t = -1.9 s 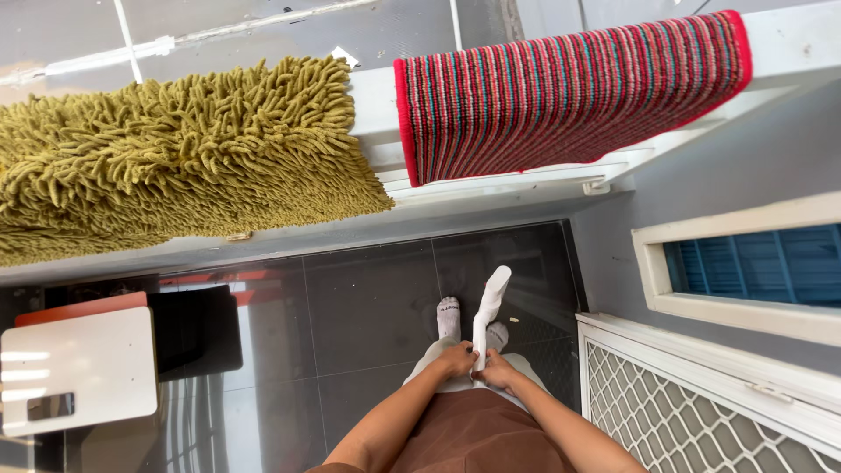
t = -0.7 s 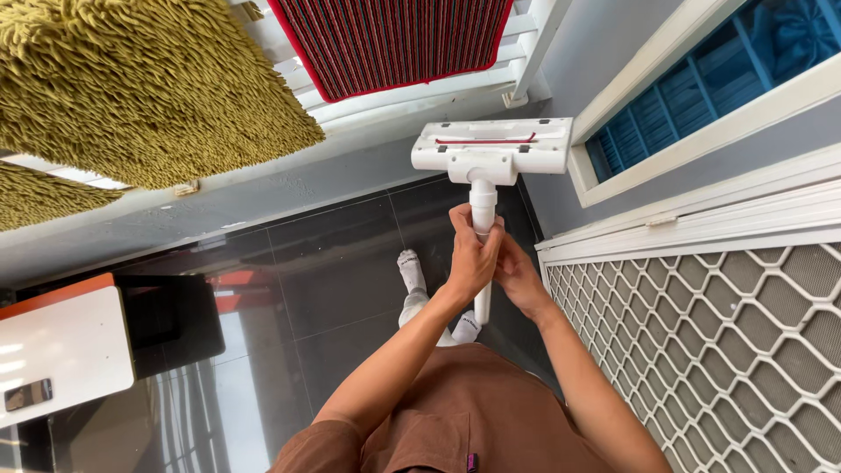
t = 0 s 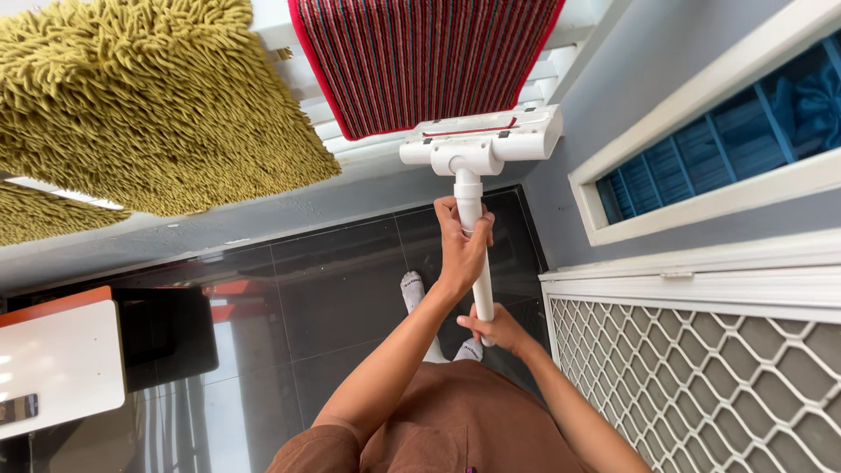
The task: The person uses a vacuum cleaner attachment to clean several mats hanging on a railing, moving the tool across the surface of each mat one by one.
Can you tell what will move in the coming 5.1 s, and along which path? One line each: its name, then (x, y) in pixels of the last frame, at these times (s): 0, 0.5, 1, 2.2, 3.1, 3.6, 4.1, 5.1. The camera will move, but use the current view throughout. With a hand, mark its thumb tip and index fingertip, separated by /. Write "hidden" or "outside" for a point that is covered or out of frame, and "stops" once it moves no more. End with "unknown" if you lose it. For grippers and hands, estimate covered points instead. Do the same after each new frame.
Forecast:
white vacuum attachment with tube: (469, 204) (505, 239) (470, 170) (403, 111) (380, 142) (380, 171) (397, 174) (404, 173)
left hand: (491, 217)/(467, 209) (506, 255)/(491, 244) (490, 196)/(461, 179) (422, 129)/(388, 108) (396, 156)/(367, 138) (403, 190)/(370, 171) (431, 220)/(395, 196) (433, 215)/(397, 189)
right hand: (463, 322)/(476, 330) (477, 236)/(475, 236) (446, 288)/(450, 278) (440, 254)/(435, 279) (413, 257)/(412, 284) (416, 263)/(413, 291) (430, 270)/(427, 298) (510, 301)/(512, 279)

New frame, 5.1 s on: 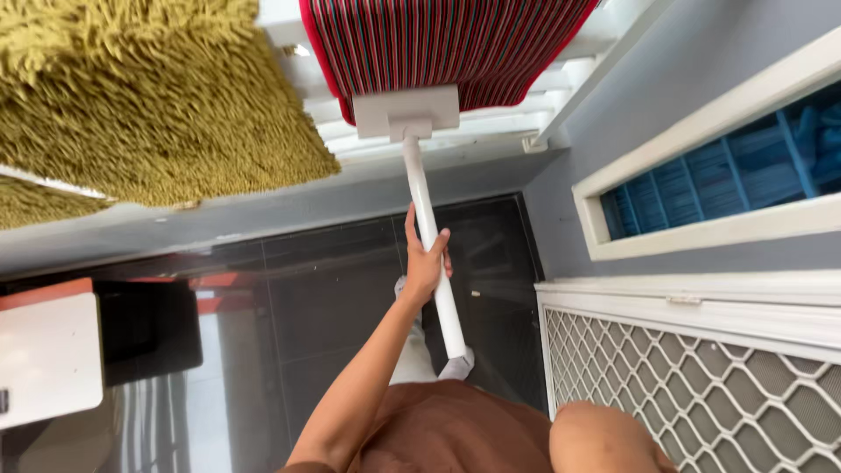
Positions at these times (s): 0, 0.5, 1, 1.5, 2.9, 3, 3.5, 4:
white vacuum attachment with tube: (418, 188) (420, 173) (413, 185) (419, 190) (402, 168) (398, 172) (397, 191) (430, 182)
left hand: (445, 233)/(409, 203) (449, 217)/(413, 188) (444, 228)/(407, 201) (450, 243)/(414, 212) (419, 202)/(419, 214) (414, 206)/(415, 217) (416, 221)/(413, 232) (445, 225)/(442, 235)
right hand: (529, 341)/(530, 314) (512, 342)/(516, 321) (447, 307)/(457, 284) (438, 321)/(441, 316) (424, 290)/(428, 294) (420, 291)/(425, 296) (418, 296)/(425, 308) (438, 314)/(443, 315)

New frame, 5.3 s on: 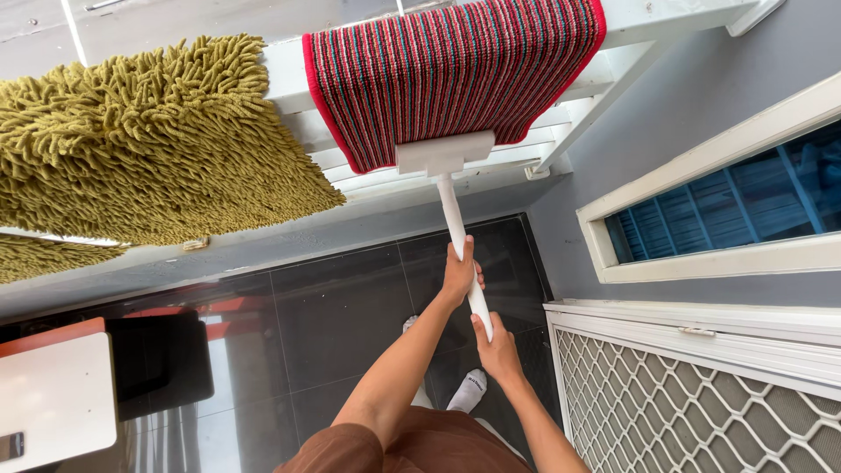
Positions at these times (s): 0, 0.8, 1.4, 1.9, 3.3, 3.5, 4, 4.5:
white vacuum attachment with tube: (451, 213) (527, 162) (532, 166) (510, 178) (503, 190) (483, 131) (427, 191) (416, 219)
left hand: (469, 236)/(468, 249) (551, 210)/(542, 221) (554, 202)/(547, 215) (530, 209)/(528, 222) (525, 236)/(521, 246) (506, 196)/(498, 183) (446, 221)/(431, 203) (435, 242)/(420, 232)
right hand: (474, 318)/(480, 328) (534, 308)/(532, 316) (550, 298)/(552, 307) (531, 296)/(535, 305) (515, 335)/(520, 328) (504, 310)/(510, 291) (462, 313)/(468, 305) (447, 316)/(453, 322)

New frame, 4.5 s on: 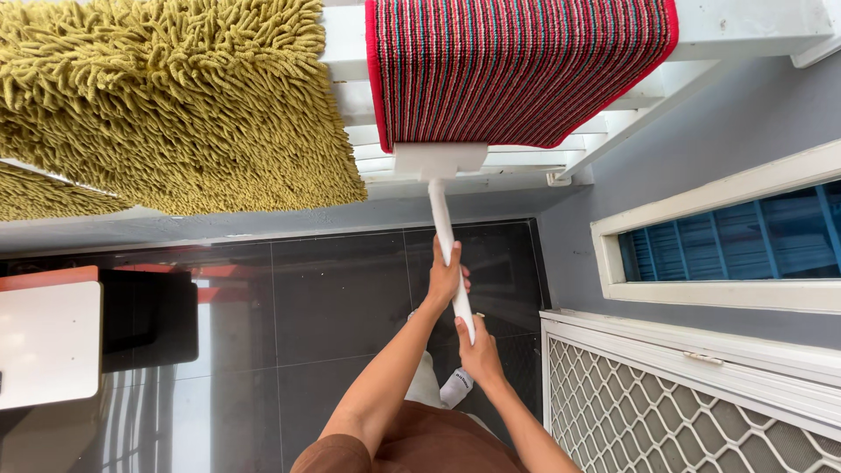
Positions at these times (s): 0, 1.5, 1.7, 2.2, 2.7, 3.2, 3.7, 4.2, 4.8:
white vacuum attachment with tube: (442, 217) (432, 185) (430, 194) (435, 219) (494, 205) (513, 159) (474, 199) (470, 237) (579, 148)
left hand: (459, 243)/(442, 230) (450, 226)/(420, 197) (448, 233)/(419, 207) (454, 248)/(426, 225) (519, 262)/(483, 225) (539, 216)/(496, 175) (496, 239)/(460, 208) (495, 282)/(457, 246) (599, 211)/(558, 158)
right hand: (459, 320)/(463, 327) (445, 318)/(449, 318) (443, 318)/(448, 318) (452, 325)/(454, 329) (499, 353)/(501, 345) (509, 306)/(509, 300) (484, 316)/(484, 315) (483, 359)/(482, 358) (554, 299)/(553, 291)

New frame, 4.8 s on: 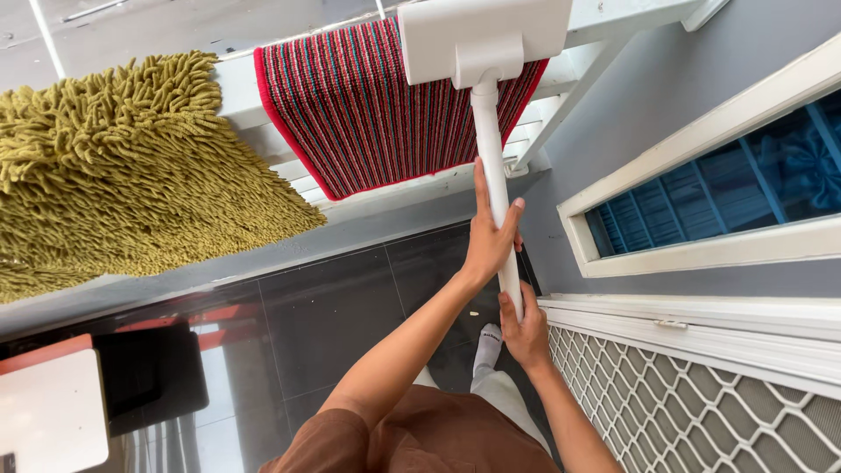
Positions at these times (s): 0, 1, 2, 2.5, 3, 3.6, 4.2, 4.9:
white vacuum attachment with tube: (490, 147) (483, 192) (514, 142) (533, 131) (462, 115) (447, 106) (447, 104) (375, 110)
left hand: (520, 206)/(470, 162) (513, 231)/(471, 204) (555, 211)/(501, 161) (576, 172)/(511, 133) (492, 116)/(467, 103) (479, 126)/(424, 100) (479, 114)/(428, 91) (409, 117)/(361, 99)
right hand: (503, 297)/(506, 287) (514, 304)/(516, 296) (547, 318)/(546, 302) (594, 338)/(610, 290) (568, 309)/(579, 256) (543, 336)/(550, 275) (538, 313)/(551, 258) (486, 308)/(494, 252)

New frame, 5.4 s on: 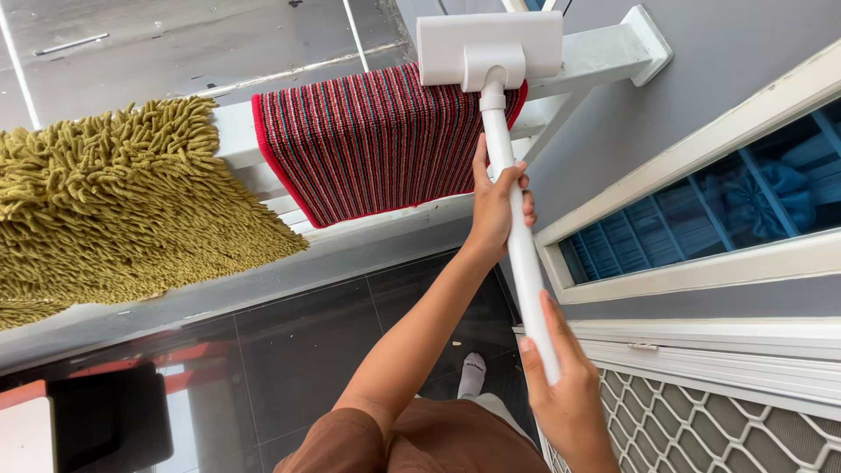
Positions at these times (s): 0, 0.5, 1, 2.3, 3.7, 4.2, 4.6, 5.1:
white vacuum attachment with tube: (499, 151) (414, 164) (375, 185) (464, 202) (463, 228) (450, 245) (440, 269) (376, 320)
left hand: (523, 168)/(482, 133) (441, 189)/(400, 158) (402, 220)/(361, 186) (476, 221)/(477, 232) (473, 241)/(473, 249) (461, 249)/(460, 261) (457, 280)/(454, 290) (397, 329)/(406, 336)
right hand: (525, 334)/(549, 287) (452, 359)/(469, 290) (416, 365)/(434, 309) (474, 342)/(484, 350) (475, 344)/(486, 348) (470, 341)/(482, 349) (480, 378)/(490, 382) (465, 411)/(471, 401)

